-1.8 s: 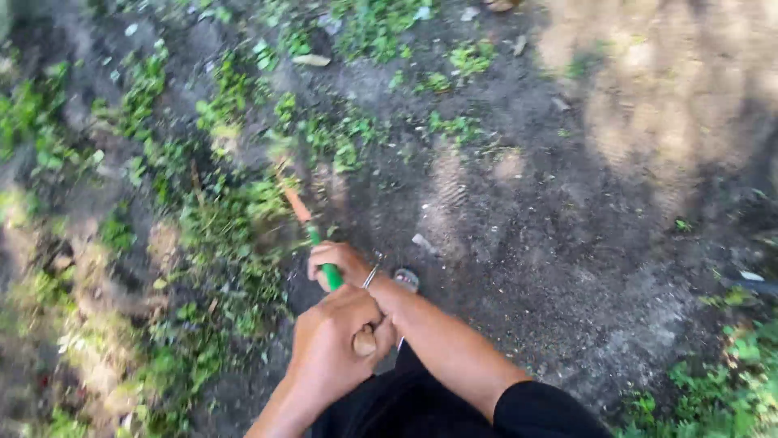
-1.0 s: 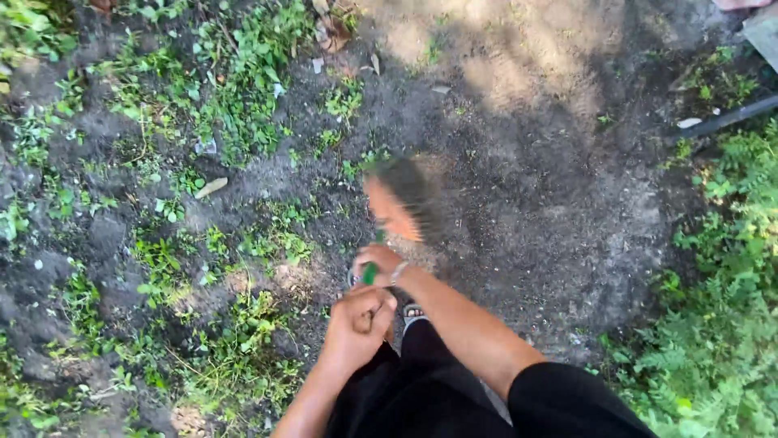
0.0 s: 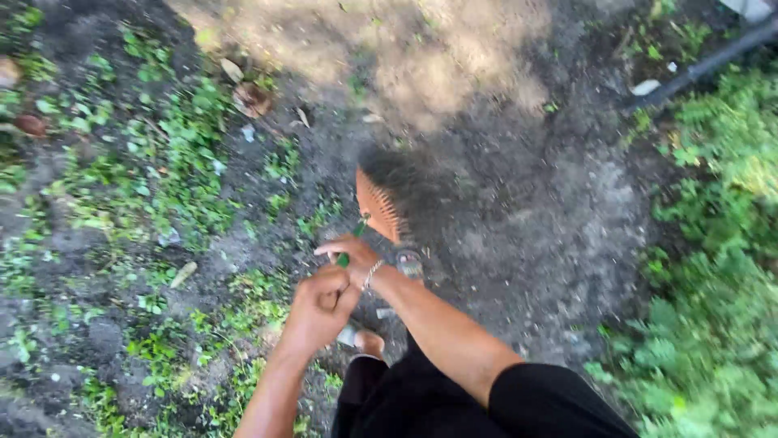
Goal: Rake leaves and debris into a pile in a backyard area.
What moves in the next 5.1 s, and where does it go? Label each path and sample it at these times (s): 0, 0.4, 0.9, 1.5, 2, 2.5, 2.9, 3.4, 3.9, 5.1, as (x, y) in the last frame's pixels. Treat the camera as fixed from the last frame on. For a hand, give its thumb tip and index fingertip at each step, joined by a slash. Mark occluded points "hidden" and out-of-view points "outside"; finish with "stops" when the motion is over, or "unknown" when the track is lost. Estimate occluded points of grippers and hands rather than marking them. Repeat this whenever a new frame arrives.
orange rake with green handle: (356, 234) (388, 174) (288, 220) (122, 354) (301, 120) (230, 35) (262, 67) (212, 152) (97, 294) outside
left hand: (359, 287)/(344, 297) (365, 242)/(360, 249) (272, 308)/(262, 328) (148, 393)/(126, 414) (258, 164)/(256, 173) (188, 79)/(182, 94) (231, 114)/(235, 123) (173, 225)/(171, 241) (78, 356)/(79, 374) outside
right hand: (334, 268)/(322, 256) (369, 227)/(360, 220) (294, 276)/(280, 272) (169, 389)/(159, 395) (302, 174)/(301, 164) (247, 108)/(248, 102) (277, 130)/(275, 125) (247, 224)/(244, 218) (164, 344)/(158, 340) outside

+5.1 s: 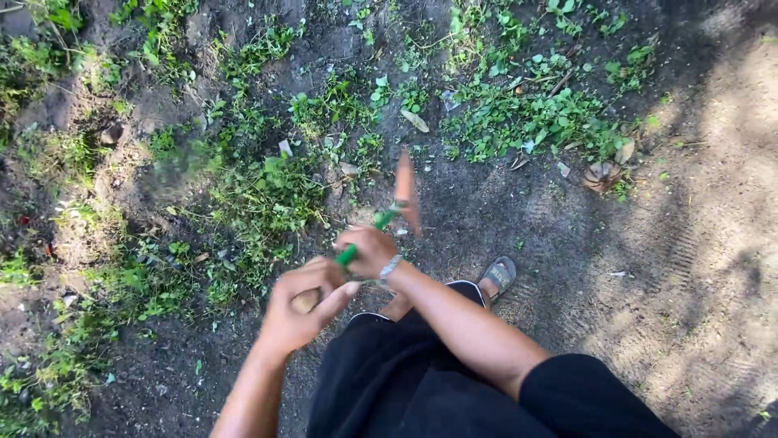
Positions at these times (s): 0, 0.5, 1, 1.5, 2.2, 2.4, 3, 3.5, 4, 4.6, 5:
orange rake with green handle: (379, 224) (301, 246) (455, 285) (377, 323) (109, 344) (45, 333) (169, 234) outside outside outside outside
left hand: (359, 292)/(338, 300) (358, 330)/(344, 336) (411, 335)/(401, 343) (351, 420)/(335, 426) (66, 436)/outside outside (81, 305)/(67, 313) (87, 328)/(88, 321) outside outside outside
right hand: (344, 259)/(345, 253) (307, 284)/(302, 283) (407, 302)/(411, 296) (344, 339)/(343, 332) (122, 369)/(118, 366) (83, 362)/(73, 360) (174, 273)/(171, 270) (42, 269)/(32, 266) (71, 236)/(73, 218) outside/(1, 200) (165, 196)/(194, 160)

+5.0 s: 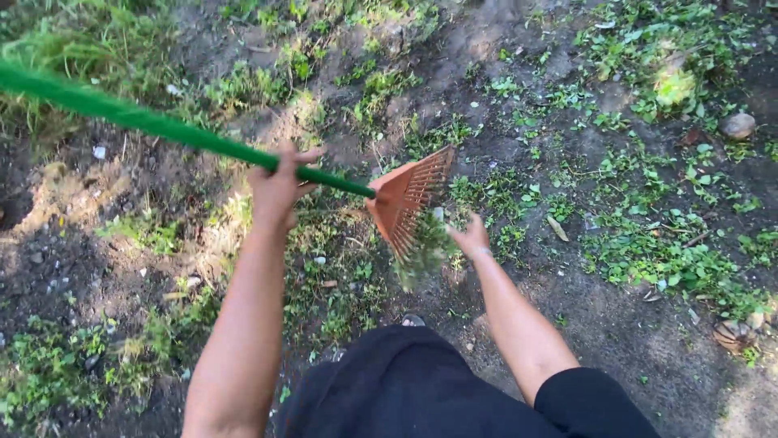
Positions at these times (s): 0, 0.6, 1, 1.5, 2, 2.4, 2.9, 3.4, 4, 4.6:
orange rake with green handle: (274, 163) (264, 174) (252, 184) (232, 200) (151, 186) (136, 171) (160, 166) (140, 176) (334, 173) (465, 246)
clump of loose green weeds: (425, 247) (474, 207) (463, 199) (469, 198) (458, 177) hidden hidden hidden hidden hidden
left hand: (288, 140)/(301, 152) (302, 172)/(284, 151) (331, 185)/(301, 167) (300, 191)/(271, 182) (231, 181)/(186, 157) (219, 174)/(173, 144) (248, 161)/(201, 140) (225, 163)/(176, 141) (377, 220)/(367, 203) (453, 219)/(450, 225)
right hand: (441, 226)/(464, 207) (446, 212)/(454, 207) (451, 209)/(465, 217) (486, 198)/(491, 206) (469, 174)/(463, 175) (438, 184)/(407, 189) (430, 196)/(430, 198) (450, 176)/(450, 152) (374, 207)/(373, 183) (458, 253)/(462, 245)

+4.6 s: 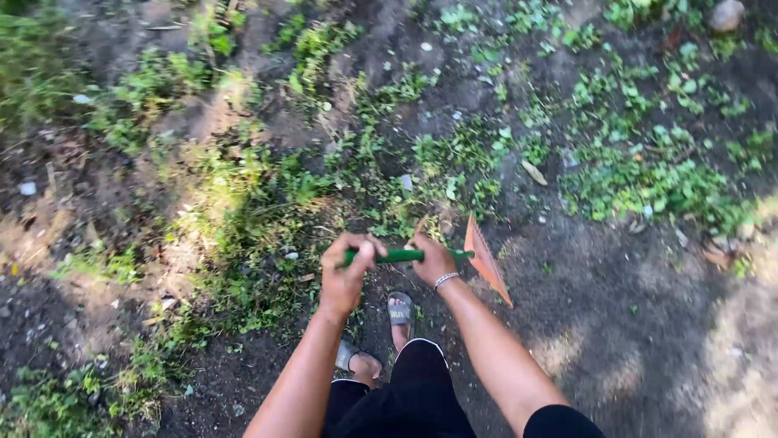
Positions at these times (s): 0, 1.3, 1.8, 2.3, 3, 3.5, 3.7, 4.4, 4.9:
orange rake with green handle: (407, 255) (357, 249) (393, 271) (268, 311) (425, 357) (322, 354) (317, 362) (118, 394) outside
left hand: (372, 248)/(370, 254) (333, 300)/(328, 317) (357, 320)/(348, 318) (254, 366)/(246, 366) (385, 396)/(387, 395) (282, 414)/(286, 413) (252, 403)/(258, 405) outside outside
right hand: (410, 251)/(413, 240) (348, 284)/(345, 281) (371, 298)/(372, 291) (267, 327)/(263, 318) (390, 364)/(396, 354) (306, 353)/(303, 344) (307, 358)/(303, 354) (149, 397)/(143, 394) (39, 405)/(25, 415)

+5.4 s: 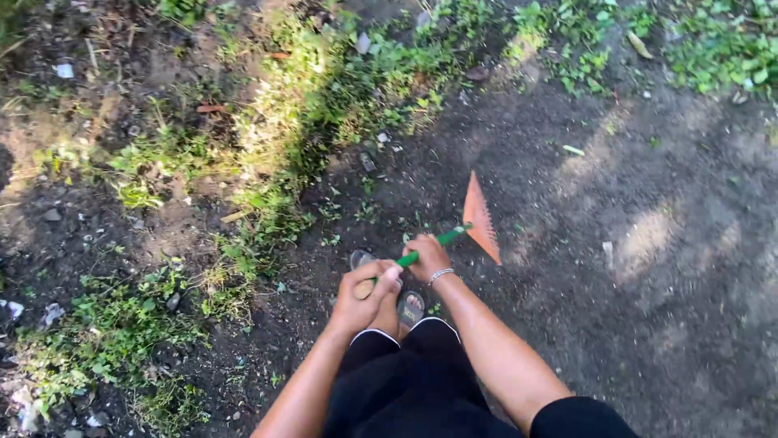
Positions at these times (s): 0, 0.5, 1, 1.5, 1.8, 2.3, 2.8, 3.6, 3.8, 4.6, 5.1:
orange rake with green handle: (438, 241) (384, 267) (276, 265) (195, 267) outside (155, 311) (200, 330) (231, 374) (98, 383) (317, 300) (329, 294)
small weed with long root: hidden hidden (384, 284) (384, 284) (384, 284) (384, 284) (384, 284) (384, 284) (384, 284) (384, 284) (395, 273)
left hand: (392, 275)/(391, 283) (386, 362)/(373, 369) (264, 347)/(249, 348) (119, 334)/(104, 339) (4, 364)/outside (48, 401)/(48, 408) outside outside outside (360, 310)/(358, 305) (372, 303)/(371, 297)
right hand: (404, 261)/(404, 258) (356, 283)/(355, 284) (275, 281)/(272, 280) (209, 283)/(207, 282) (33, 275)/(25, 277) (184, 317)/(180, 315) (215, 338)/(208, 338) (242, 372)/(238, 373) (131, 387)/(122, 383) (378, 302)/(378, 296) (391, 279)/(396, 284)

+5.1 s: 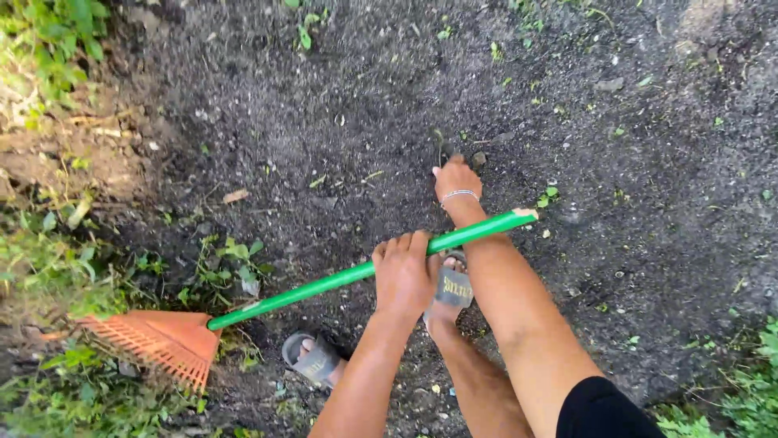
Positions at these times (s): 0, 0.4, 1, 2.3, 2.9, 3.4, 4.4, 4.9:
orange rake with green handle: (334, 281) (336, 283) (343, 284) (313, 245) (333, 274) hidden hidden hidden
small weed with long root: (445, 156) (469, 172) hidden (312, 122) (312, 122) (312, 122) hidden hidden
small leafy green weed: (525, 10) (525, 10) (525, 10) (525, 10) (497, 44) hidden hidden hidden
left hand: (436, 255)/(428, 243) (435, 255)/(425, 246) (441, 260)/(433, 251) (401, 205)/(386, 192) (417, 248)/(401, 240) unknown
right hand: (439, 170)/(450, 173) (450, 188)/(450, 202) (452, 191)/(454, 187) (561, 53)/(558, 17) (491, 69)/(491, 60) outside unknown

